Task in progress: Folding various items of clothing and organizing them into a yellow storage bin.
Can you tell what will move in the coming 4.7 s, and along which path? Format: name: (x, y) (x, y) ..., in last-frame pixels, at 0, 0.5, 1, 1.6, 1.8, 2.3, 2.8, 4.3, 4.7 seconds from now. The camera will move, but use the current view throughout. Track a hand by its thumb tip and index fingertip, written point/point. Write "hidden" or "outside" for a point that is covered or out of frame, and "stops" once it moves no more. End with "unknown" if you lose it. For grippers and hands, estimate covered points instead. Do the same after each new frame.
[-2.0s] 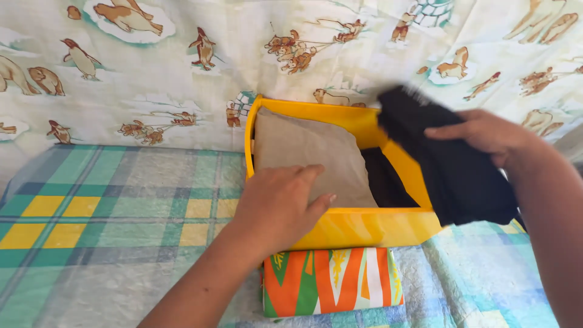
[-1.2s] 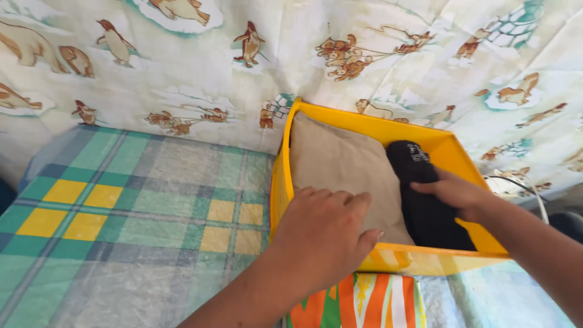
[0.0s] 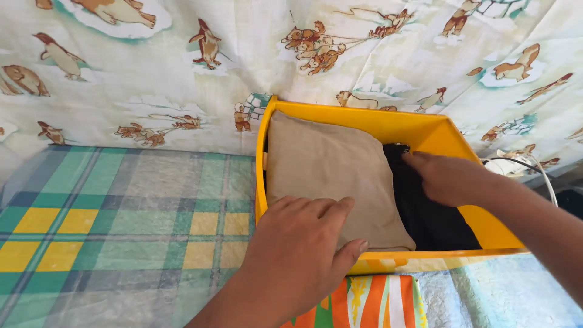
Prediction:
folded black garment with white lettering: (428, 208) (430, 208) (431, 210) (432, 210) (430, 211) (430, 210) (429, 208) (441, 206) (441, 206)
orange, green and white patterned garment: (363, 303) (363, 303) (363, 303) (363, 303) (363, 303) (363, 303) (363, 303) (363, 303) (335, 306)
left hand: (363, 244)/(350, 204) (365, 242)/(351, 200) (368, 241)/(354, 199) (368, 242)/(354, 200) (367, 243)/(352, 201) (367, 241)/(353, 198) (366, 242)/(350, 199) (370, 240)/(352, 196) (314, 312)/(297, 295)
right hand: (425, 184)/(404, 157) (449, 230)/(413, 181) (427, 217)/(405, 152) (397, 160)/(407, 149) (395, 163)/(396, 149) (400, 155)/(404, 150) (410, 181)/(397, 158) (412, 325)/(413, 294) (385, 320)/(376, 285)

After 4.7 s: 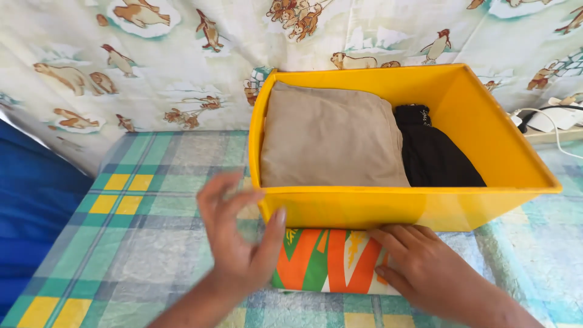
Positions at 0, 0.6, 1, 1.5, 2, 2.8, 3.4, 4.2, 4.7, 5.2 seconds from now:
orange, green and white patterned garment: (342, 261) (362, 288) (365, 306) (366, 300) (371, 310) (391, 308) (407, 302) (466, 240) (546, 154) (487, 159)
left hand: (271, 224)/(254, 208) (290, 260)/(282, 268) (318, 273)/(294, 275) (324, 257)/(325, 254) (323, 258)/(309, 246) (401, 287)/(386, 240) (387, 279)/(378, 256) (442, 302)/(413, 190) (332, 176)/(326, 133) (302, 148)/(311, 123)
right hand: (377, 266)/(370, 234) (391, 291)/(379, 247) outside/(382, 302) (412, 322)/(391, 283) (377, 293)/(365, 248) (396, 297)/(382, 258) (414, 312)/(388, 228) (493, 223)/(481, 133) (535, 99)/(513, 78) (428, 116)/(422, 99)

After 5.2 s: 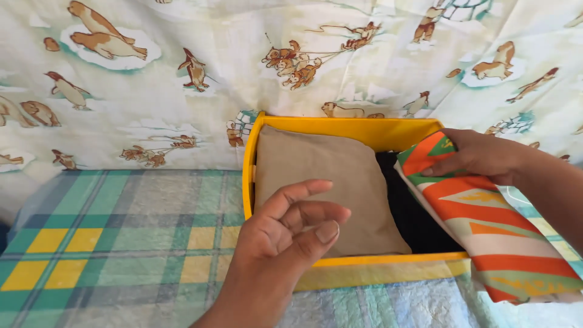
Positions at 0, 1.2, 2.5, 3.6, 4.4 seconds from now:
orange, green and white patterned garment: (478, 219) (428, 209) (454, 212) (458, 206) (458, 206)
left hand: (333, 227)/(332, 190) (337, 233)/(336, 192) (334, 235)/(310, 177) (339, 206)/(316, 164) outside
right hand: (424, 173)/(413, 153) (419, 156)/(409, 150) (399, 197)/(398, 161) (395, 258)/(395, 212) (392, 266)/(402, 230)

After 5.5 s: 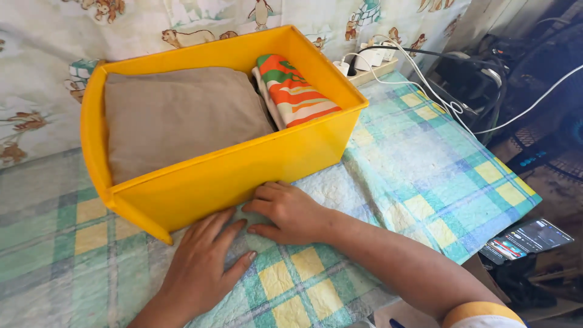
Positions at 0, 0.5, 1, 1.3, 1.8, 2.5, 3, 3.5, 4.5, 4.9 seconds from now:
folded beige garment: (182, 118) (182, 118) (182, 118) (212, 115) (206, 109) (171, 70) hidden outside (35, 224) (35, 224)
left hand: (252, 253)/(242, 221) (242, 268)/(241, 228) (156, 97)/(132, 92) (154, 111)/(140, 96) (168, 84)/(159, 88) (131, 8)/outside unknown
right hand: (248, 231)/(244, 213) (249, 239)/(241, 222) (251, 247)/(244, 228) (255, 248)/(246, 228) (257, 257)/(246, 234) (263, 257)/(248, 232) (261, 252)/(247, 229) (262, 240)/(247, 219) (245, 256)/(231, 232) (234, 245)/(223, 228)

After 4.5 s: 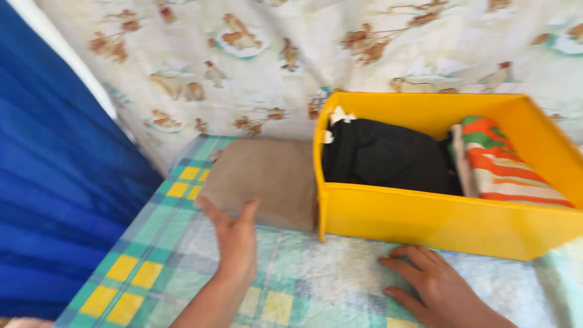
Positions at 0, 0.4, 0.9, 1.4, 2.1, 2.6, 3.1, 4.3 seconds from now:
black shorts with white drawstring: (387, 157) (387, 157) (387, 157) (381, 165) (396, 135) (411, 118) (440, 85) (157, 200)
left hand: (249, 197)/(196, 193) (300, 170)/(282, 139) (303, 184)/(288, 154) (302, 187)/(289, 152) (303, 185)/(290, 153) (289, 154)/(282, 139) (251, 35)/(340, 39) (131, 165)/(144, 143)
right hand: (380, 287)/(375, 258) (392, 273)/(387, 253) (404, 139)/(412, 139) (393, 131)/(400, 126) (420, 103)/(413, 77) unknown

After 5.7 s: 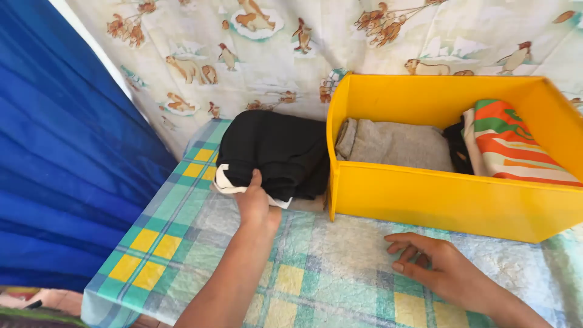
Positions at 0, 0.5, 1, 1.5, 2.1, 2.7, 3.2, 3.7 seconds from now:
folded gray shorts: (396, 146) (396, 146) (396, 146) (396, 146) (396, 146) (393, 117) (393, 100) (398, 65)
left hand: (255, 170)/(239, 165) (275, 180)/(205, 169) (309, 150)/(294, 123) (307, 149)/(294, 127) (307, 154)/(294, 130) (307, 155)/(294, 131) (306, 156)/(294, 130) (300, 148)/(293, 130)
right hand: (395, 264)/(384, 245) (395, 266)/(384, 247) (399, 270)/(384, 253) (465, 174)/(460, 166) (398, 145)/(403, 124) (392, 131)/(402, 128) (405, 127)/(406, 116) (426, 108)/(410, 85)

